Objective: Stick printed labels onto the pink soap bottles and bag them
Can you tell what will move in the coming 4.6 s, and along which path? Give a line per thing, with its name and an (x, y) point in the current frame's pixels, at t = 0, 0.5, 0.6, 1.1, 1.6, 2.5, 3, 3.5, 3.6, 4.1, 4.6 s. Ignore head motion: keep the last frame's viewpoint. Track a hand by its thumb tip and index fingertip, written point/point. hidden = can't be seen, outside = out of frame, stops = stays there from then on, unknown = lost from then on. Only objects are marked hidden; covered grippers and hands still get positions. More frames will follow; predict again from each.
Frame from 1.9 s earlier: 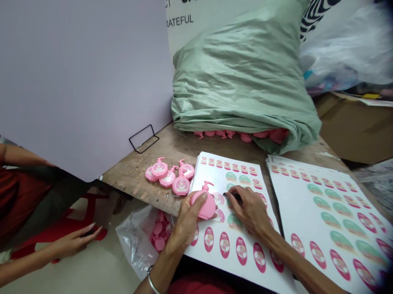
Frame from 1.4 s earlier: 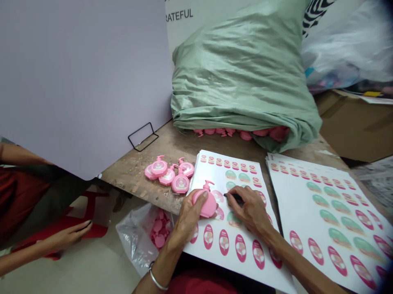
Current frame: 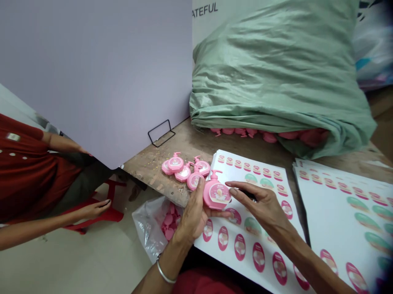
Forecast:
pink soap bottle: (216, 194) (216, 194) (216, 193) (217, 194) (216, 193) (194, 181) (196, 164) (190, 164) stops
pink soap bottle: hidden hidden hidden hidden hidden hidden hidden hidden (256, 156) (249, 177) (253, 179)
small black blade tool: (247, 194) (244, 193) (244, 193) (244, 193) (244, 193) (267, 163) (263, 163) (260, 164) (259, 164) (249, 193) (252, 193)
round pink label: (220, 194) (217, 193) (217, 193) (217, 193) (216, 192) (195, 181) (196, 163) (190, 162) (190, 162) (190, 162) (187, 164)
left hand: (205, 178)/(216, 179) (205, 178)/(216, 179) (205, 177)/(216, 178) (205, 177)/(217, 177) (204, 176)/(218, 178) (198, 171)/(195, 173) (195, 157)/(192, 159) (181, 161)/(184, 161) (176, 165)/(179, 165) (153, 168)/(157, 170) (171, 149)/(175, 151)
right hand: (230, 190)/(226, 186) (226, 189)/(224, 185) (226, 189)/(224, 185) (226, 189)/(224, 185) (226, 188)/(224, 186) (252, 161)/(255, 157) unknown

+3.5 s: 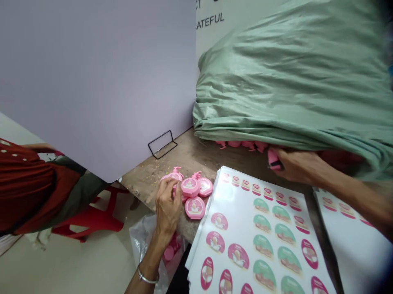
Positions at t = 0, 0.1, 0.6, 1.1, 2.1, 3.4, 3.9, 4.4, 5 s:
pink soap bottle: hidden (266, 176) (259, 204) (263, 206) stops
bunch of labelled pink bottles: (188, 193) (188, 193) (188, 193) (184, 193) (143, 250) hidden hidden hidden hidden
small black blade tool: (271, 187) (271, 187) (258, 224) (262, 225) (271, 227) (271, 227) (271, 227) (271, 227) (321, 253)
clear plastic bag of bottles: (154, 249) (154, 249) (154, 249) (154, 249) (147, 264) (154, 259) (152, 256) (150, 253) (150, 253)
left hand: (179, 184)/(182, 182) (172, 189)/(176, 187) (148, 188)/(153, 189) (170, 165)/(175, 166) (147, 245)/(149, 241) (127, 245)/(126, 241) unknown

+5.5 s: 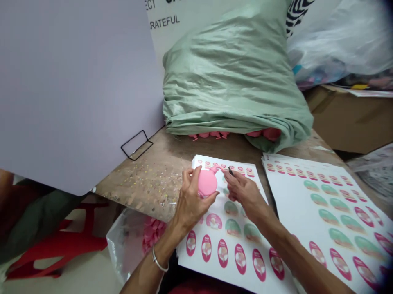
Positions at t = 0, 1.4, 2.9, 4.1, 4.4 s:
pink soap bottle: (207, 182) (185, 204) (194, 204) stops
small black blade tool: (232, 173) (211, 198) (216, 196) (213, 195) (214, 193)
left hand: (215, 190)/(203, 165) (189, 196)/(188, 192) (181, 191)/(189, 186) (176, 189)/(192, 188) (182, 192)/(192, 189)
right hand: (225, 174)/(223, 178) (209, 196)/(210, 200) (200, 199)/(198, 194) (197, 197)/(196, 192) (196, 196)/(195, 192)

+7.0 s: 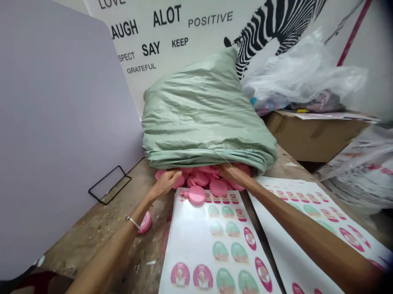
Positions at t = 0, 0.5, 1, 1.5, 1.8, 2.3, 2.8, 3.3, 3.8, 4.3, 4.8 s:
pink soap bottle: hidden (169, 190) (174, 254) outside outside outside outside outside outside outside outside
small black blade tool: hidden hidden (227, 234) (220, 272) (221, 283) (221, 278) (236, 281) outside outside outside (211, 287)
round pink label: (203, 277) (203, 277) (203, 277) (203, 277) (203, 277) (203, 277) (207, 274) outside outside outside outside
left hand: (180, 175)/(181, 177) (171, 185)/(178, 180) (183, 240)/(181, 226) (192, 288)/(189, 270) (192, 287)/(191, 271) (191, 287)/(191, 272) (184, 286)/(188, 270) (165, 269)/(189, 259) (164, 271)/(188, 260) (163, 268)/(187, 257) (186, 289)/(188, 264)
right hand: (218, 165)/(215, 164) (212, 193)/(222, 183) (224, 239)/(222, 234) (218, 269)/(218, 269) (215, 276)/(218, 285) (217, 274)/(221, 283) (219, 277)/(226, 280) outside/(194, 282) outside/(194, 281) (199, 293)/(195, 280) (202, 281)/(201, 262)

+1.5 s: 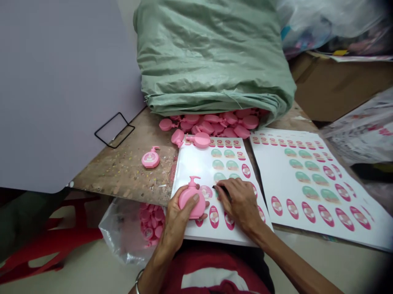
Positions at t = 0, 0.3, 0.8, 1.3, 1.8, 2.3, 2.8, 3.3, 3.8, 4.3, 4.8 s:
pink soap bottle: (192, 203) (192, 202) (192, 202) (189, 202) (194, 199) (194, 199) (194, 197) (191, 196) (156, 186) (143, 181) (143, 181)
pink soap bottle: (202, 140) (202, 140) (202, 140) (202, 140) (202, 140) (202, 140) (202, 140) (202, 140) (202, 140) (183, 167) (173, 177)
small black blade tool: (219, 189) (220, 194) (220, 191) (234, 190) (219, 195) (219, 195) (219, 195) (215, 192) (218, 140) (196, 165) (202, 186)
round pink label: (206, 192) (206, 192) (206, 192) (210, 188) (196, 199) (196, 199) (195, 197) (193, 195) (158, 186) (144, 180) (144, 180)
left hand: (200, 192)/(196, 186) (199, 192)/(197, 187) (199, 192)/(197, 188) (194, 191)/(195, 186) (178, 182)/(196, 180) (177, 182)/(196, 180) (176, 180)/(195, 178) (196, 191)/(196, 182) (162, 178)/(163, 183) (182, 169)/(179, 160) (176, 170)/(178, 167)
right hand: (218, 187)/(218, 187) (216, 191)/(217, 196) (217, 189)/(219, 195) (220, 189)/(226, 190) (206, 195)/(202, 189) (207, 195)/(202, 188) (207, 194)/(203, 187) (208, 189)/(208, 179) (202, 152)/(211, 138) (182, 173)/(189, 160) (200, 186)/(201, 188)

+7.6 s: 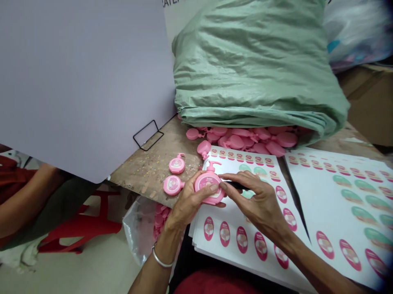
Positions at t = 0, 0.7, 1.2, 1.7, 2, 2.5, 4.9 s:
pink soap bottle: (209, 187) (163, 182) (160, 172) stops
pink soap bottle: (204, 148) (204, 148) (204, 147) (205, 191) (197, 204) (194, 209) (196, 211)
small black blade tool: (236, 185) (235, 160) (206, 155) (227, 167) (264, 205) (307, 222) outside
round pink label: (209, 186) (164, 182) (160, 171) stops
left hand: (219, 186)/(218, 177) (167, 175)/(166, 178) (156, 165)/(159, 168) (222, 197)/(215, 178) (202, 195)/(204, 194) (207, 204)/(201, 196) (204, 202)/(201, 197)
right hand: (221, 183)/(218, 178) (221, 163)/(224, 156) (205, 156)/(206, 156) (217, 162)/(227, 180) (256, 199)/(258, 206) (281, 223)/(298, 211) outside

